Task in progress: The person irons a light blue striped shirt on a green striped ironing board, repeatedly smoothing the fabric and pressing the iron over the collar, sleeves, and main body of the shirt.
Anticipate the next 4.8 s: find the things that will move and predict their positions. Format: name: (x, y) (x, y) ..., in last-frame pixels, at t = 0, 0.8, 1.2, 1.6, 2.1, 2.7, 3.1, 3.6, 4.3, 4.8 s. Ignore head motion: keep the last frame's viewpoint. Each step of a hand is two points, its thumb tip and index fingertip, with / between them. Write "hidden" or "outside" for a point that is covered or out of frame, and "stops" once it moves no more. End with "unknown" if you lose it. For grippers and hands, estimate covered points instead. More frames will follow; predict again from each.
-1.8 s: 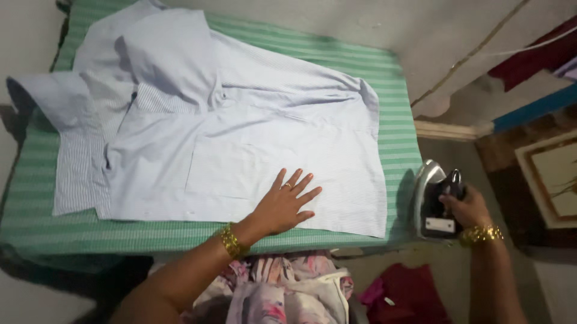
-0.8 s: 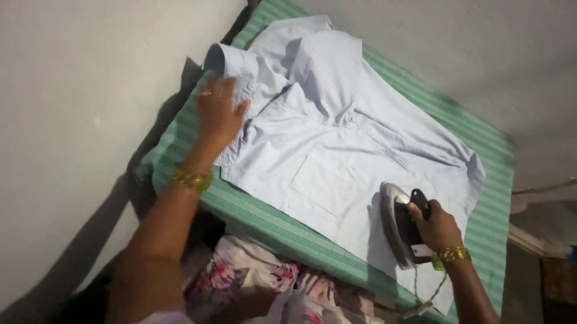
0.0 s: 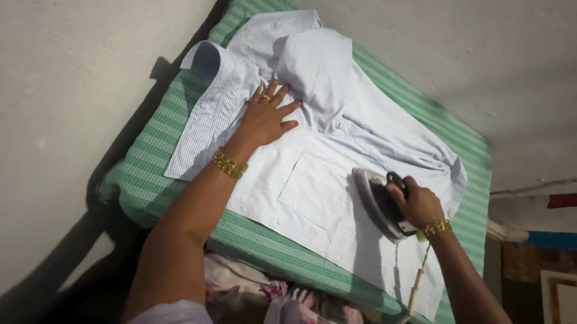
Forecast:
black and silver iron: (386, 204) (364, 171) (351, 161) (362, 181) (419, 226) (419, 244) (405, 222) (378, 196) (340, 191) (312, 199)
right hand: (388, 186)/(402, 188) (366, 156)/(382, 152) (351, 137)/(368, 140) (369, 154)/(385, 167) (431, 202)/(446, 218) (430, 232)/(441, 230) (411, 204)/(425, 211) (383, 173)/(391, 192) (351, 164)/(352, 181) (325, 171)/(326, 188)

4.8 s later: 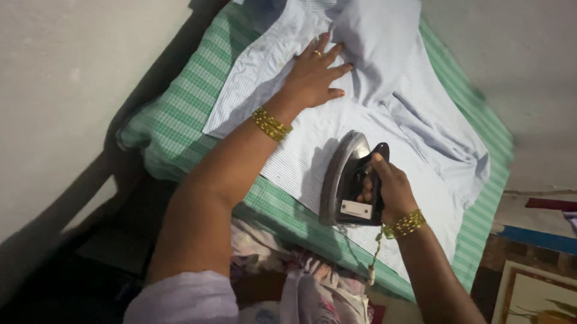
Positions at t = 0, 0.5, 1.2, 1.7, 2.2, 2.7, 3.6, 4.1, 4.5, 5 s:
black and silver iron: (354, 181) (345, 145) (312, 140) (288, 149) (299, 163) (323, 169) (315, 162) (304, 152) (285, 140) (323, 163)
light blue striped shirt: (356, 121) (355, 118) (345, 107) (340, 110) (348, 115) (361, 113) (355, 108) (358, 105) (356, 105) (354, 111)
left hand: (343, 94)/(351, 64) (332, 10)/outside (234, 56)/(221, 47) (233, 51)/(221, 49) (223, 48)/(216, 38) (290, 19)/(291, 12) (313, 41)/(303, 24) (314, 50)/(307, 30) (314, 37)/(309, 32) (309, 64)/(309, 32)
right hand: (377, 155)/(371, 172) (368, 114)/(361, 133) (328, 102)/(325, 122) (287, 117)/(295, 136) (306, 130)/(307, 149) (333, 136)/(333, 155) (323, 133)/(323, 150) (305, 127)/(311, 140) (286, 106)/(293, 127) (337, 136)/(332, 149)

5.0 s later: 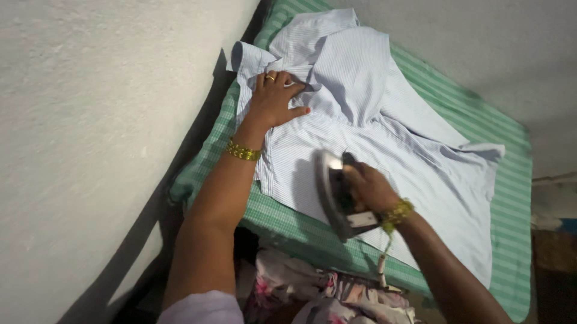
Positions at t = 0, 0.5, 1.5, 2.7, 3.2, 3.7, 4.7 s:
black and silver iron: (342, 195) (394, 209) (388, 184) (434, 214) (442, 246) (478, 276) (472, 257)
light blue striped shirt: (359, 142) (348, 145) (350, 147) (345, 156) (345, 156) (351, 162) (346, 162)
left hand: (308, 113)/(303, 88) (321, 107)/(322, 99) (322, 123)/(329, 103) (319, 129)/(327, 107) (317, 131)/(325, 109) (350, 127)/(350, 119) (483, 149)/(487, 148)
right hand: (348, 168)/(348, 180) (405, 181)/(404, 199) (400, 154)/(398, 170) (448, 185)/(442, 202) (459, 220)/(448, 232) (491, 247)/(481, 261) (478, 231)/(471, 244)

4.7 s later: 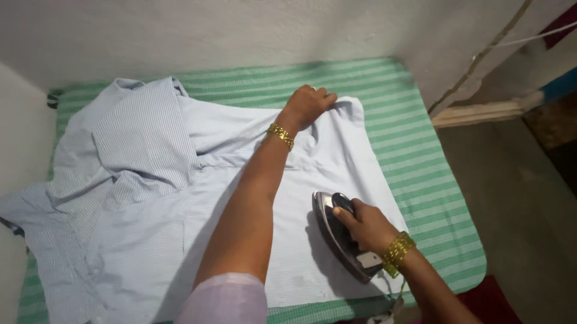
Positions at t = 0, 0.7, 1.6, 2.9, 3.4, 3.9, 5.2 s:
black and silver iron: (345, 238) (339, 230) (385, 233) (418, 281) (394, 209) (408, 226) (339, 304)
light blue striped shirt: (203, 202) (198, 201) (201, 214) (201, 214) (201, 214) (201, 214) (194, 226)
left hand: (325, 103)/(328, 100) (337, 133)/(332, 127) (302, 216)/(294, 175) (310, 220)/(303, 183) (339, 292)/(335, 242) (229, 278)/(209, 242) (75, 319)/outside
right hand: (336, 210)/(346, 218) (330, 202)/(340, 212) (386, 194)/(392, 213) (419, 247)/(425, 261) (393, 174)/(401, 193) (404, 192)/(415, 206) (343, 310)/(354, 287)

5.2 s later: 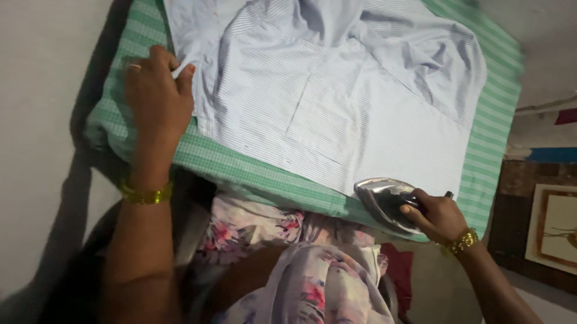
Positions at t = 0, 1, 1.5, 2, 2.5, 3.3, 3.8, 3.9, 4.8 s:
black and silver iron: (394, 204) (290, 156) (247, 135) (352, 181) (424, 204) (458, 158) (455, 153) (451, 150) (429, 114)
light blue striped shirt: (320, 67) (318, 61) (314, 63) (315, 63) (315, 60) (326, 53) stops
left hand: (193, 71)/(174, 69) (179, 57)/(176, 44) (168, 59)/(170, 49) (160, 55)/(167, 51) (152, 60)/(159, 55) (158, 55)/(163, 51) (338, 80)/(347, 55) (345, 70)/(353, 44) (341, 61)/(357, 24)
right hand: (404, 209)/(411, 199) (289, 153)/(310, 145) (234, 127)/(261, 123) (357, 158)/(368, 163) (442, 177)/(443, 192) (490, 123)/(482, 146) (480, 120)/(475, 139) (476, 118)/(474, 136) (440, 96)/(446, 96)

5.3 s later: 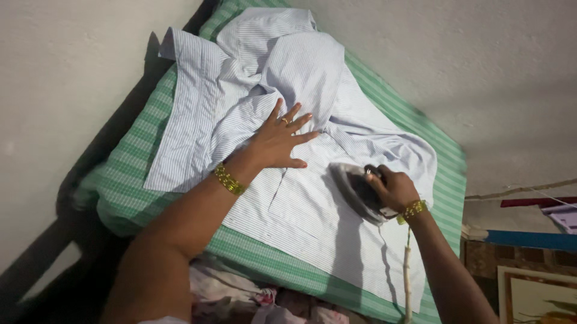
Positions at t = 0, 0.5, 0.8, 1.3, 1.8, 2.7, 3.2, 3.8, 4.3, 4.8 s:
black and silver iron: (363, 192) (343, 177) (337, 168) (323, 161) (296, 147) (332, 165) (338, 207) (317, 182) (291, 180) (278, 174)
left hand: (304, 167)/(315, 133) (304, 132)/(308, 99) (281, 98)/(264, 77) (280, 84)/(271, 78) (276, 81)/(268, 79) (266, 79)/(256, 81) (276, 82)/(269, 73) (213, 172)/(213, 132) (195, 160)/(190, 118) (167, 138)/(148, 99)
right hand: (369, 172)/(377, 179) (348, 157)/(356, 162) (338, 144)/(346, 152) (320, 145)/(331, 142) (290, 123)/(306, 128) (331, 132)/(340, 153) (343, 180)/(346, 199) (326, 144)/(322, 163) (308, 143)/(302, 165) (296, 134)/(290, 155)

